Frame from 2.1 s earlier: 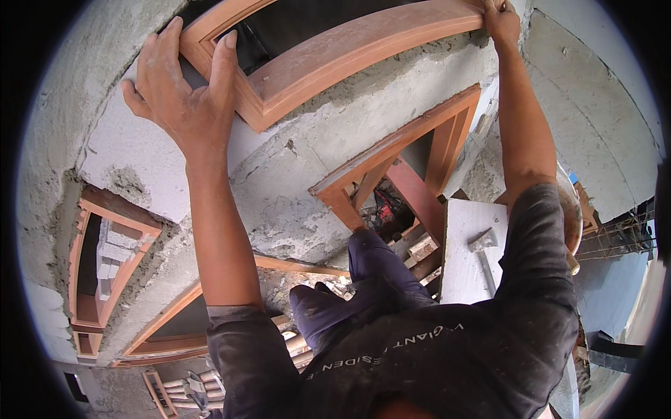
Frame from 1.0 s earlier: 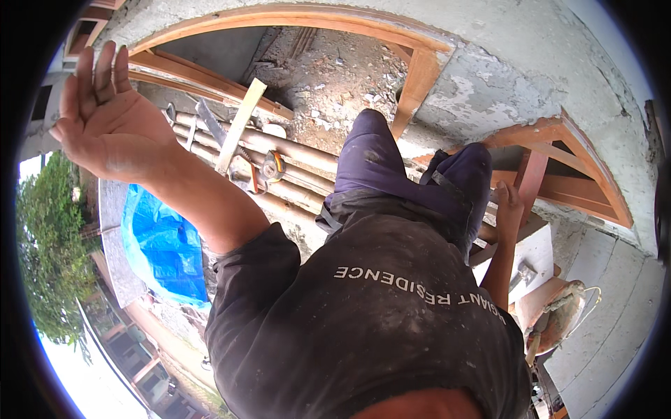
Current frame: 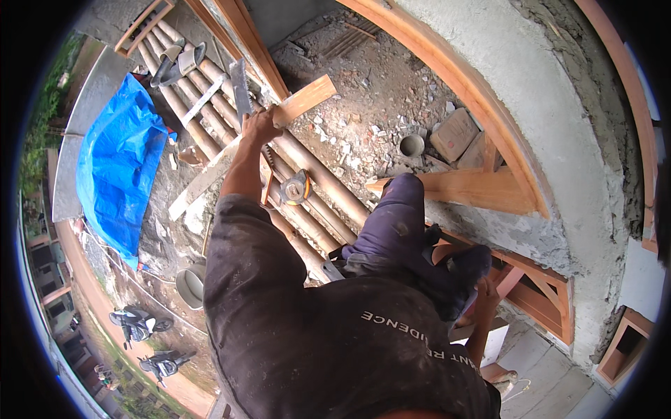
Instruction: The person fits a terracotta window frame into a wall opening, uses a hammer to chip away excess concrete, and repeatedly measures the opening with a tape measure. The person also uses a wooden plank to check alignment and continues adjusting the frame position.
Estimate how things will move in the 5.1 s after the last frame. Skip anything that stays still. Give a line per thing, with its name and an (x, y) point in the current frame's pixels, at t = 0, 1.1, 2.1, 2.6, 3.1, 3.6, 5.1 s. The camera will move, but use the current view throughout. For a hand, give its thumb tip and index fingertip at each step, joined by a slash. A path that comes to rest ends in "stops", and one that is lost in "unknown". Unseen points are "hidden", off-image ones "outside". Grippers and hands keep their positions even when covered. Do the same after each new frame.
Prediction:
long thin wooden plank: (247, 139) hidden (660, 206) (620, 74) hidden hidden hidden
right hand: (484, 280)/(483, 276) (511, 263)/(537, 255) (507, 241)/(522, 255) (499, 234)/(516, 249) (507, 232)/(529, 260) stops

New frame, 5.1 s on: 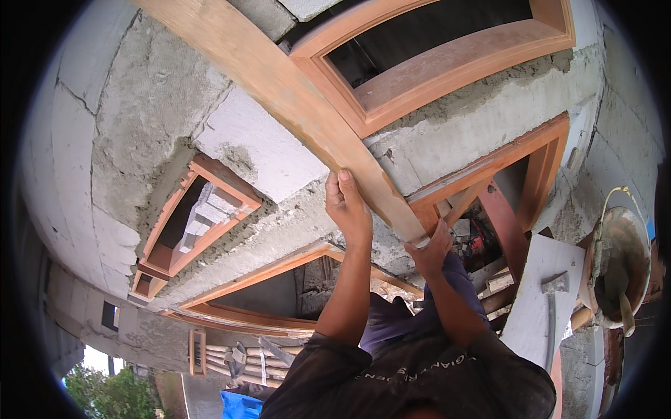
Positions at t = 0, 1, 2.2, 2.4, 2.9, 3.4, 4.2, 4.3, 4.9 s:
long thin wooden plank: (267, 75) (280, 78) (349, 306) (330, 334) (288, 372) (286, 367) (279, 349) stops
orange and black tape measure: (325, 363) (325, 363) (325, 363) (325, 363) (325, 363) (325, 363) (329, 362) (328, 363) (371, 278)
left hand: (343, 172)/(349, 166) (346, 171)/(353, 168) (354, 313)/(349, 302) (340, 338)/(336, 329) (288, 398)/(283, 395) (290, 371)/(290, 370) (347, 364)/(327, 359) (343, 364)/(327, 361) (366, 280)/(373, 264)
right hand: (408, 246)/(442, 220) (408, 246)/(442, 220) (531, 248)/(499, 212) (511, 232)/(477, 227) (414, 271)/(415, 275) (418, 294)/(424, 292) (411, 312)/(421, 305) (404, 312)/(415, 305) (374, 287)/(381, 262)

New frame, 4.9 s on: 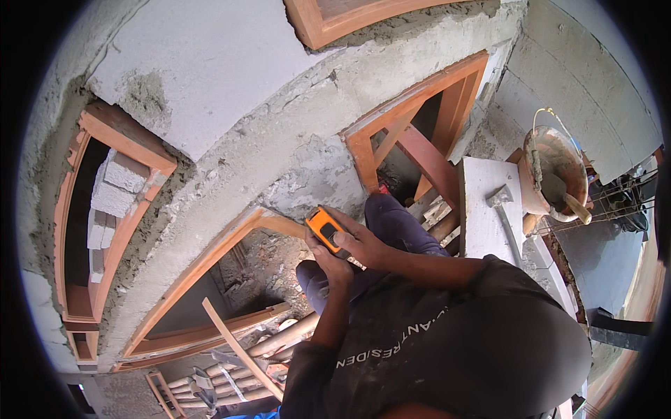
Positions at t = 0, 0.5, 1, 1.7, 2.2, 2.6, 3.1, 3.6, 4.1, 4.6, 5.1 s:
orange and black tape measure: (328, 230) (388, 184) (408, 184) (399, 171) (392, 176) (392, 177) (398, 174) (397, 174) (398, 174) (459, 151) (491, 107)
left hand: (316, 238)/(313, 222) (353, 155)/(347, 153) (328, 69)/(323, 77) (320, 58)/(310, 74) (331, 112)/(312, 121) (327, 111)/(312, 119) (320, 87)/(308, 94) (314, 75)/(306, 81) (311, 75)/(304, 81) (443, 51)/(434, 53) (489, 22)/(481, 24)
right hand: (332, 242)/(324, 215) (376, 201)/(372, 174) (376, 185)/(374, 182) (364, 172)/(364, 170) (360, 172)/(361, 170) (360, 172)/(362, 170) (363, 176)/(364, 172) (361, 175)/(362, 171) (360, 175)/(361, 171) (416, 154)/(413, 153) (470, 105)/(466, 109)

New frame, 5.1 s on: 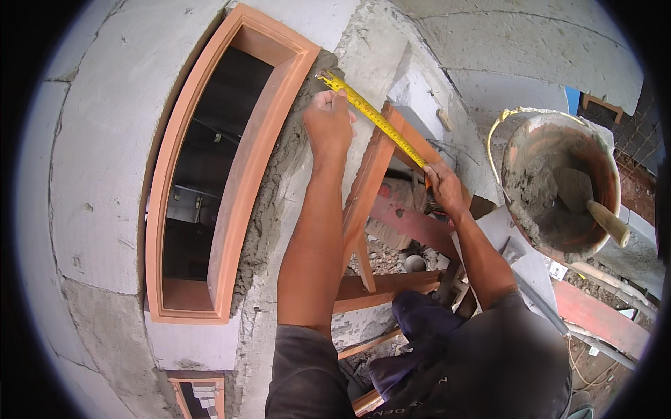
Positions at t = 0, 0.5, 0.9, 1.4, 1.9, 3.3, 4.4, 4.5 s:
orange and black tape measure: (430, 183) (431, 159) (430, 158) (431, 165) (429, 295) (404, 417) hidden hidden
left hand: (344, 92)/(343, 98) (346, 88)/(345, 94) (345, 91)/(346, 97) (352, 91)/(351, 96) (364, 173)/(377, 176) (399, 410)/(401, 416) (188, 301)/(154, 318) (185, 297)/(151, 315)
right hand: (427, 169)/(428, 172) (426, 147)/(427, 149) (424, 148)/(424, 148) (428, 155)/(428, 156) (426, 268)/(424, 271) (362, 383)/(370, 381) (315, 44)/(342, 15) (307, 38)/(334, 7)

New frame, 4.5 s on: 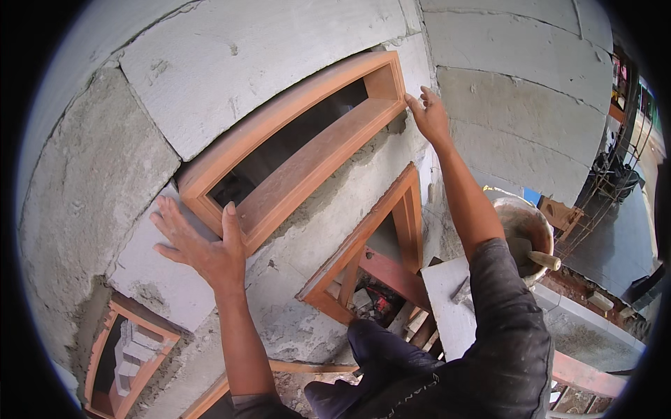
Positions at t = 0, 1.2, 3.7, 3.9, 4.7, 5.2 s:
small terracotta-colored window frame: (302, 138) (297, 145) (293, 165) stops
left hand: (222, 205)/(168, 198) (211, 188)/(176, 177) unknown
right hand: (408, 95)/(424, 88) (387, 79)/(400, 77) (469, 300)/(474, 297) (451, 289)/(451, 289) outside (503, 378)/(432, 380)

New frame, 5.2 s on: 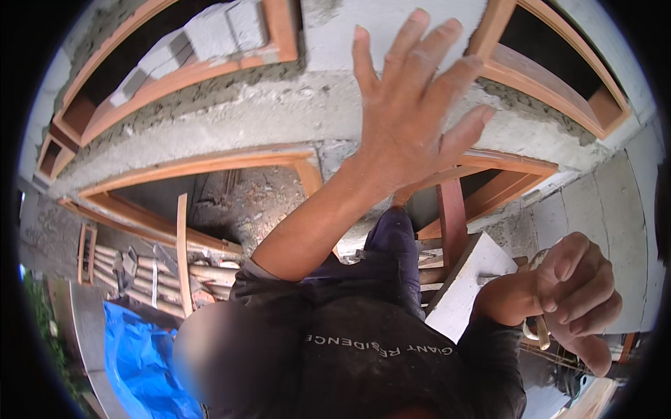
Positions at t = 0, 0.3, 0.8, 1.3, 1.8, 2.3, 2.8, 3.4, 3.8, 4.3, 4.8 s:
long thin wooden plank: (183, 270) (183, 270) (183, 270) (189, 276) (188, 282) (194, 299) (119, 204) (564, 189) (464, 237) (482, 241) (547, 284)
left hand: (471, 110)/(464, 70) (271, 260)/(257, 252) (200, 319)/(184, 320) (204, 322)/(194, 322) (211, 328)/(196, 328) (176, 344)/(157, 314) (94, 299)/(58, 275) (399, 278)/(409, 248) (373, 264)/(370, 253) (482, 267)/(474, 259) (497, 299)/(499, 290)
right hand: (593, 368)/(568, 335) (486, 214)/(438, 223) (413, 233)/(410, 250) (404, 248)/(410, 266) (393, 236)/(396, 246) (260, 253)/(232, 225) (212, 249)/(211, 205) (542, 213)/(536, 189) (497, 234)/(478, 218) (511, 235)/(486, 220) (519, 245)/(502, 224)

